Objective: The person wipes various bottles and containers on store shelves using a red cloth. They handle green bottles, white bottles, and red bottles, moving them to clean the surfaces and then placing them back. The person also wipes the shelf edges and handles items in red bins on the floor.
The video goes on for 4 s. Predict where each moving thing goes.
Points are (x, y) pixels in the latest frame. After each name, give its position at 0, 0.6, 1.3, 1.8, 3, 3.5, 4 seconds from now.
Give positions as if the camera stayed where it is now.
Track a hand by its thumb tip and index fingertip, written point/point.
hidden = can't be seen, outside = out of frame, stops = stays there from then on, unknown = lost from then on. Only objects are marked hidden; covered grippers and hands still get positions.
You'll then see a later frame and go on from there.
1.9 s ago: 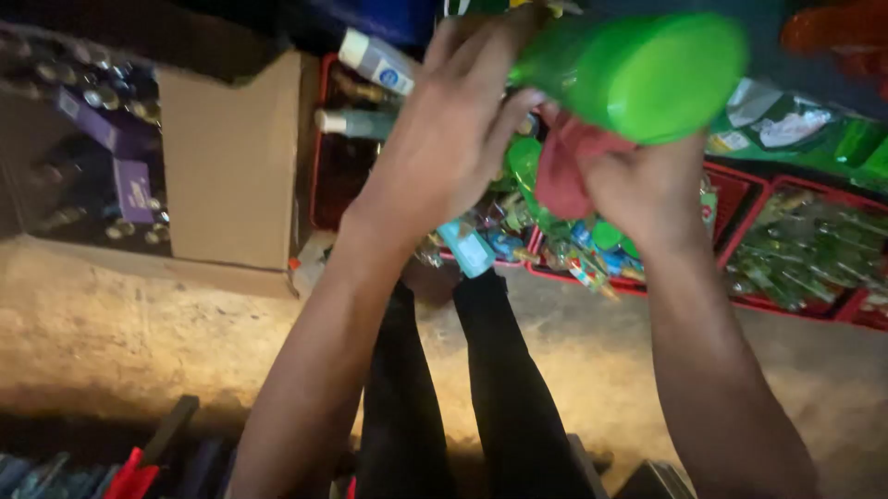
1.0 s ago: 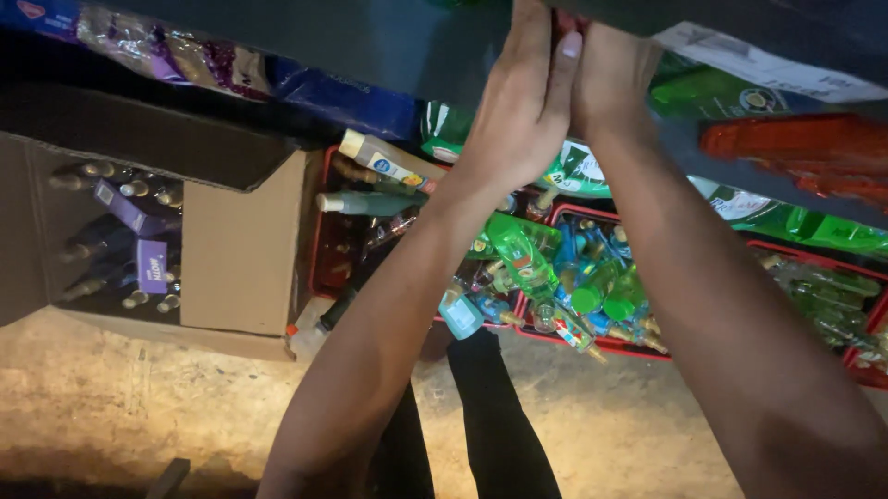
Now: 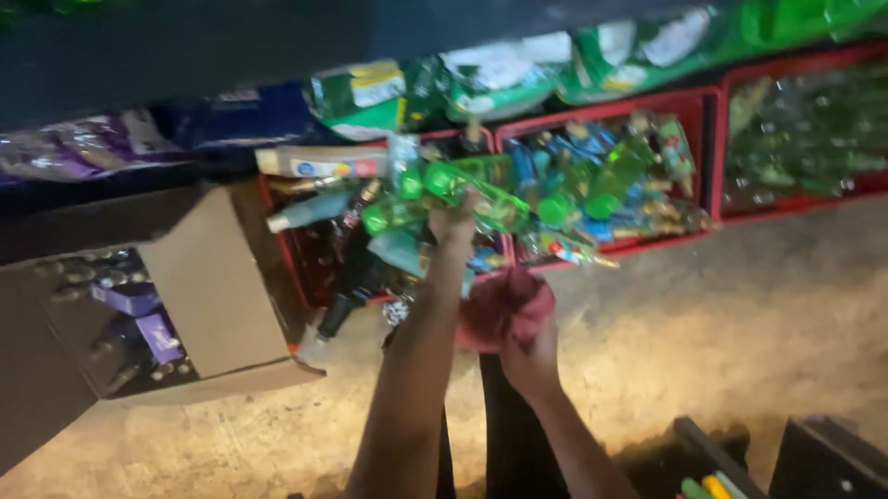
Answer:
red cloth: (505, 308) (557, 388) outside hidden hidden hidden hidden
green bottle with green cap: (476, 195) (499, 465) hidden hidden hidden hidden hidden
left hand: (482, 189)/(447, 199) (464, 375)/(438, 338) outside unknown
right hand: (501, 328)/(496, 304) (530, 452)/(543, 408) outside unknown

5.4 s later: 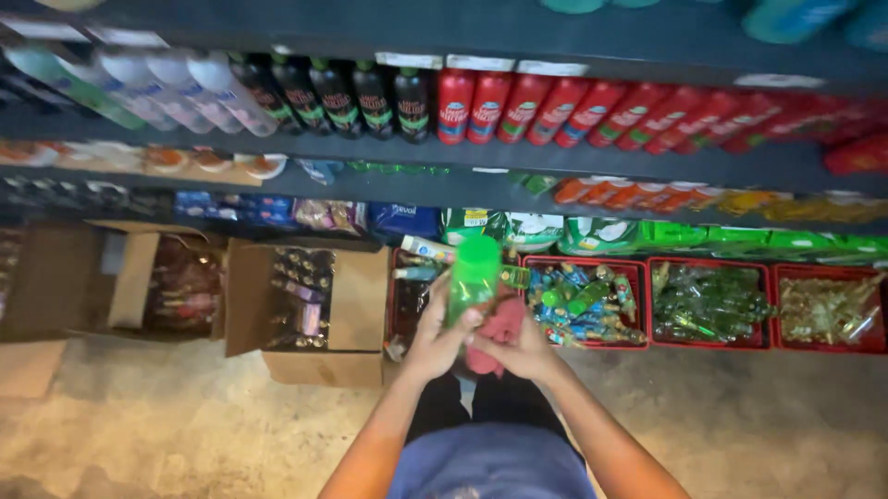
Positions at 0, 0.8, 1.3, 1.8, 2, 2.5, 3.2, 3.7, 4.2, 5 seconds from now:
red cloth: (497, 333) hidden hidden (503, 165) (499, 167) (512, 282) (549, 329) (548, 323) (521, 404) (453, 391)
green bottle with green cap: hidden hidden hidden hidden hidden hidden (462, 292) (523, 297) (559, 383) (464, 352)
left hand: (484, 312)/(471, 274) (492, 173)/(488, 170) (502, 178)/(494, 166) (502, 169)/(499, 157) (499, 167)/(501, 159) (479, 214)/(470, 201) (480, 278)/(475, 260) (537, 317)/(540, 289) (556, 361)/(546, 315) (422, 401)/(429, 357)
right hand: (470, 344)/(480, 329) (486, 220)/(480, 211) (498, 179)/(489, 175) (498, 167)/(500, 160) (497, 171)/(500, 161) (509, 280)/(526, 267) (536, 329)/(548, 321) (536, 352)/(548, 316) (519, 409)/(525, 357) (434, 376)/(464, 344)

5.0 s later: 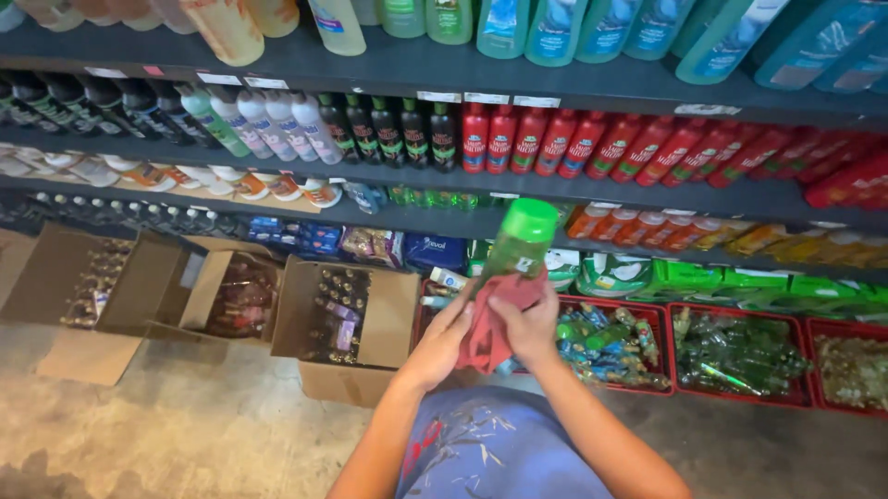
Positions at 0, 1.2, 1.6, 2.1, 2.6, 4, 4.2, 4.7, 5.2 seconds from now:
red cloth: (499, 316) (529, 313) (603, 279) (590, 301) (571, 335) (512, 211) (511, 202) (509, 228) (520, 253)
green bottle with green cap: (511, 270) (560, 278) (596, 292) (595, 285) (573, 305) (510, 206) (504, 201) hidden hidden
left hand: (475, 305)/(481, 281) (519, 342)/(522, 323) (589, 349)/(573, 322) (594, 323)/(579, 322) (585, 377)/(580, 354) (492, 215)/(491, 199) (491, 201)/(490, 187) (496, 202)/(491, 200) (497, 198)/(490, 195)
right hand: (484, 301)/(510, 276) (532, 301)/(554, 283) (611, 254)/(633, 240) (602, 305)/(601, 290) (588, 337)/(587, 333) (499, 211)/(511, 217) (500, 198)/(512, 202) (502, 196)/(511, 195) (515, 242)/(526, 240)

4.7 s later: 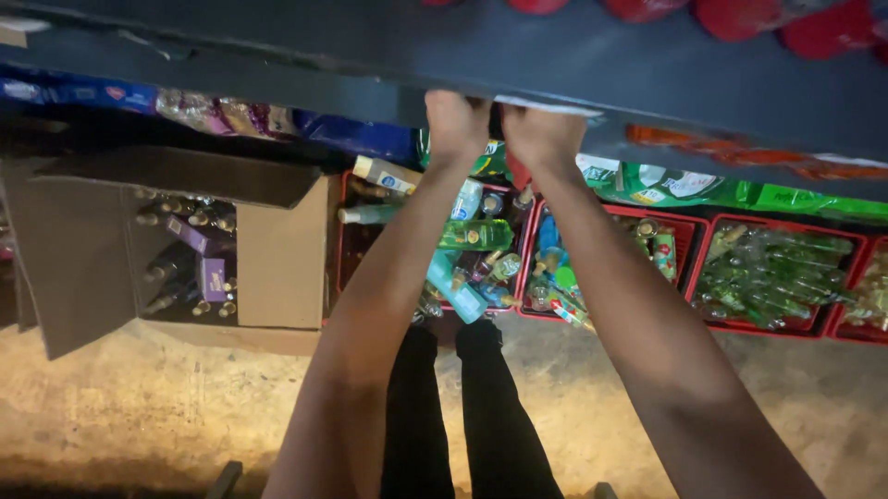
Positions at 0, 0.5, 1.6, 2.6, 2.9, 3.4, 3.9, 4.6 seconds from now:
red cloth: (518, 166) (533, 215) (532, 331) outside outside outside hidden outside
green bottle with green cap: (468, 234) (468, 234) (504, 328) outside hidden hidden hidden outside
left hand: (492, 91)/(481, 83) (498, 90)/(481, 80) (507, 331)/(485, 281) unknown
right hand: (510, 90)/(530, 85) (527, 193)/(548, 188) (525, 373)/(542, 333) unknown

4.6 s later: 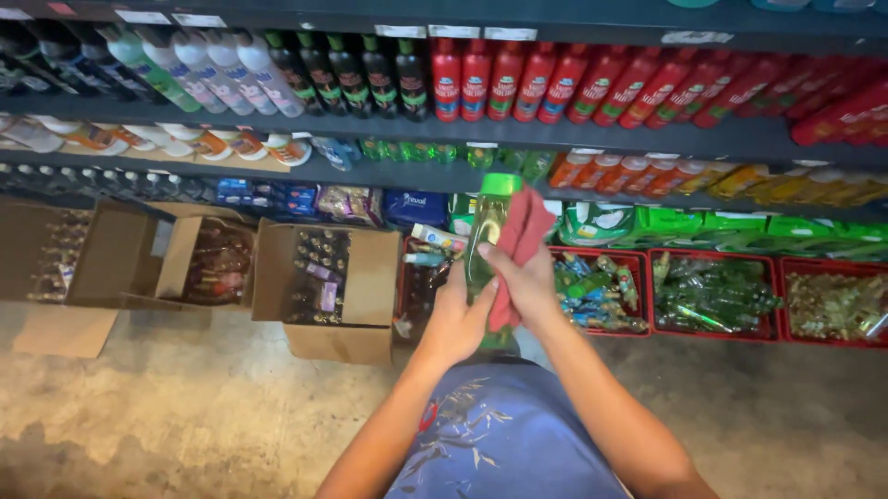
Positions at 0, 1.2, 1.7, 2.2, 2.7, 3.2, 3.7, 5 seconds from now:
red cloth: (519, 247) (626, 268) (519, 289) (474, 241) (513, 205) (509, 177) (514, 181) (587, 301)
green bottle with green cap: (491, 256) (567, 270) (476, 288) (455, 250) (512, 195) (499, 176) hidden hidden
green bottle with green cap: (561, 289) (561, 289) (561, 289) hidden hidden hidden hidden (536, 288)
left hand: (500, 287)/(491, 269) (604, 323)/(583, 286) (500, 306)/(481, 278) (441, 248)/(434, 226) (490, 190)/(489, 178) (490, 169)/(496, 154) (496, 171)/(495, 167) (525, 296)/(514, 296)
right hand: (484, 248)/(501, 238) (606, 261)/(627, 236) (507, 310)/(508, 301) (453, 249)/(463, 223) (494, 191)/(514, 182) (502, 162)/(514, 155) (509, 165)/(516, 161) (577, 312)/(582, 298)

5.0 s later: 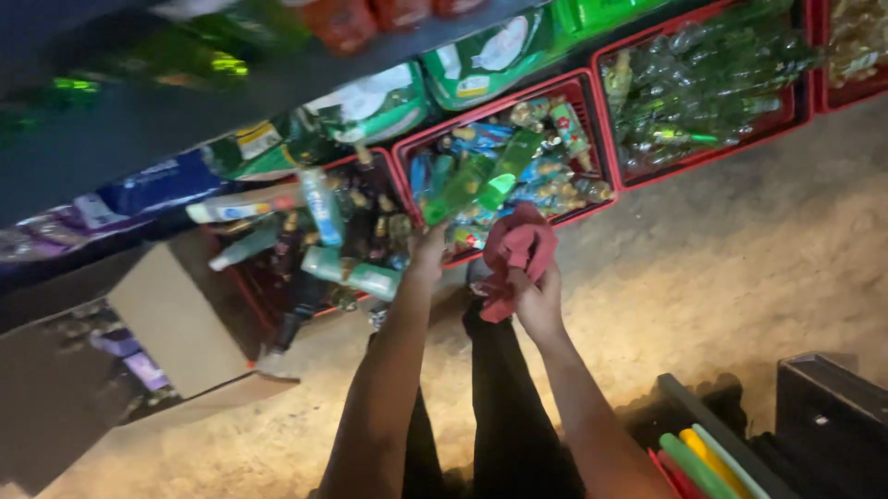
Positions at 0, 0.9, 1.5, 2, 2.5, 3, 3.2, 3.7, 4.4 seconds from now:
red cloth: (516, 255) (477, 283) outside outside outside hidden outside outside (192, 401)
green bottle with green cap: (457, 191) (445, 304) outside outside outside outside outside outside (73, 430)
left hand: (442, 224)/(430, 223) (476, 319)/(437, 292) outside unknown
right hand: (507, 284)/(507, 254) (500, 346)/(491, 280) outside/(410, 482) unknown

